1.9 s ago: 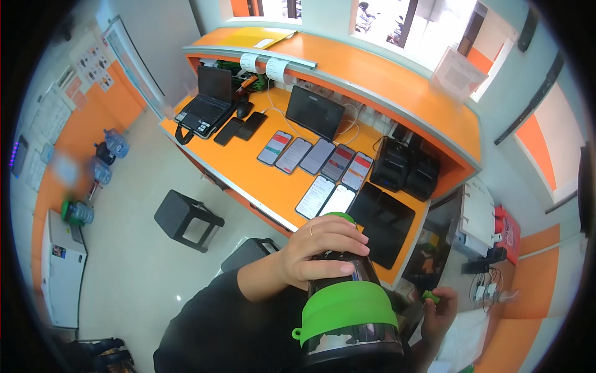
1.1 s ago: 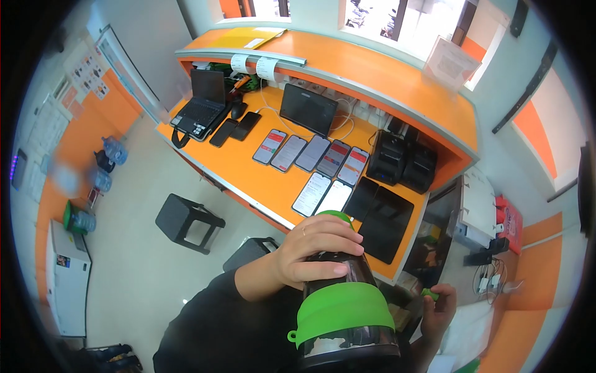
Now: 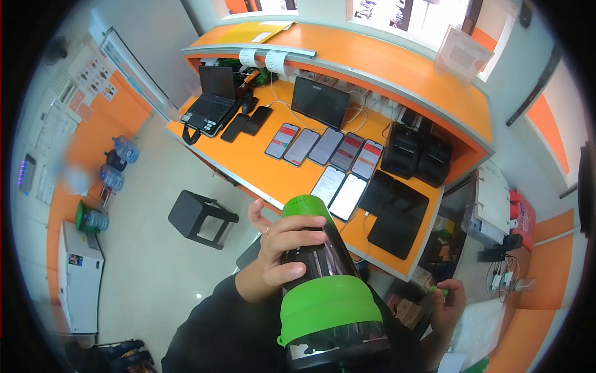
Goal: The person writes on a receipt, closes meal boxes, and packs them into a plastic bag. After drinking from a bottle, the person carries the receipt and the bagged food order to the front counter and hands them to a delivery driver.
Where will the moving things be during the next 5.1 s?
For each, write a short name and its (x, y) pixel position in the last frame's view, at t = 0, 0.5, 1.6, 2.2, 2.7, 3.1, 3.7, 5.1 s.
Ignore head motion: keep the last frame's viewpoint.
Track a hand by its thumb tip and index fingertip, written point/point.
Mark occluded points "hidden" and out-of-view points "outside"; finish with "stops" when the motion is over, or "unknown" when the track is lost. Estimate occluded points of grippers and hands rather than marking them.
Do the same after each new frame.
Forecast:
dark bottle with green band: (322, 278) (321, 279) (322, 274) (344, 279) (399, 301) (399, 294) (440, 296) (530, 246)
small green bottle stopper: (439, 291) (439, 292) (435, 294) (429, 332) (436, 358) hidden hidden hidden
left hand: (331, 265)/(305, 263) (331, 269)/(304, 266) (330, 265)/(307, 257) (362, 273)/(359, 263) (393, 311)/(432, 290) (390, 314)/(429, 295) (439, 309)/(470, 298) (395, 238)/(396, 208)
right hand: (436, 287)/(441, 284) (436, 288)/(440, 286) (434, 290)/(438, 288) (428, 328)/(432, 327) (432, 357)/(445, 354) (430, 349)/(439, 345) (471, 330)/(457, 331) (539, 234)/(546, 241)

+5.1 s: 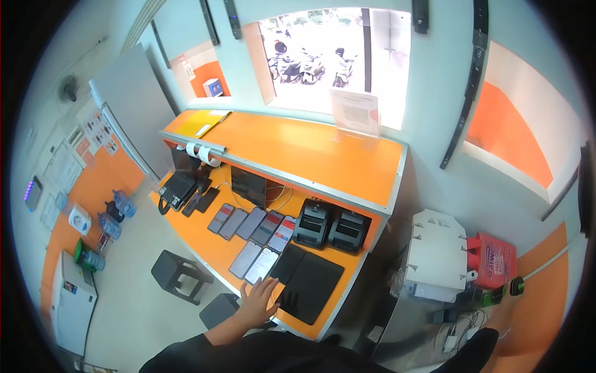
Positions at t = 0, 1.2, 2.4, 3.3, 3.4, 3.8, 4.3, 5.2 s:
left hand: (277, 304)/(275, 279) (229, 297)/(226, 274) (196, 332)/(196, 332) (219, 308)/(219, 306) (219, 307)/(219, 305) (206, 263)/(211, 262) (215, 257)/(210, 251) (215, 252)/(214, 256)
right hand: (510, 278)/(523, 281) (363, 332)/(388, 320) (291, 314)/(307, 305) (289, 315)/(308, 307) (289, 315)/(307, 307) (290, 314)/(307, 307) (331, 305)/(344, 303) (344, 297)/(346, 303)

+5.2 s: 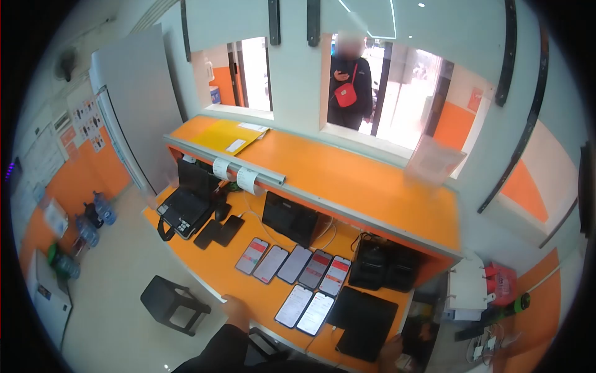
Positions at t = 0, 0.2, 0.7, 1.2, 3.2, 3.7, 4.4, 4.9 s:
white paper receipt: (247, 180) (247, 180) (247, 180) (247, 180) (249, 180) (255, 191) (353, 174) (359, 172)
left hand: (237, 291)/(234, 294) (227, 291)/(228, 294) (223, 292)/(227, 296) (233, 293)/(230, 296) (228, 295)/(226, 298) (234, 294)/(232, 297) (221, 291)/(224, 298) (237, 259)/(226, 256)
right hand: (399, 331)/(396, 335) (399, 331)/(396, 336) (399, 331)/(397, 335) (399, 331)/(397, 335) (249, 192)/(259, 186) (258, 179)/(259, 166) (358, 168)/(365, 152) (366, 161)/(368, 145)

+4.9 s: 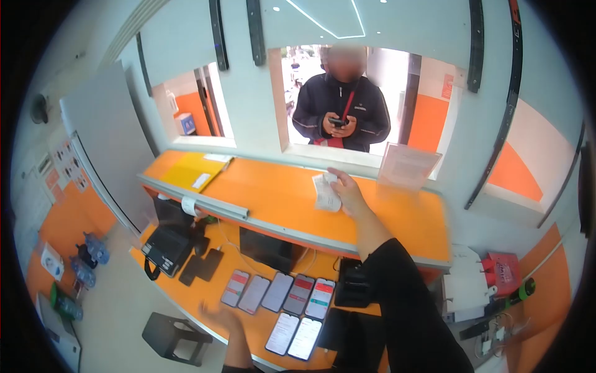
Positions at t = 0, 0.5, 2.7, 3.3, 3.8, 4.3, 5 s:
white paper receipt: (326, 192) (334, 184) hidden (305, 163) stops
clear plastic bag of food: hidden hidden hidden hidden hidden (454, 321) (397, 221)
left hand: (215, 296)/(205, 294) (329, 192)/(316, 170) (350, 220)/(352, 212) unknown

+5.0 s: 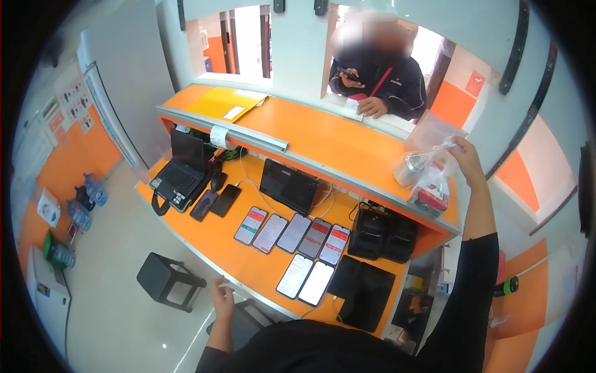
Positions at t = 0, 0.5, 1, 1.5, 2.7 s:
left hand: (227, 286)/(222, 275) (240, 274)/(237, 264) (244, 267)/(235, 257) stops
right hand: (449, 147)/(446, 141) (457, 159)/(467, 143) (466, 187)/(457, 181) (463, 189)/(456, 187) (458, 190)/(452, 188)

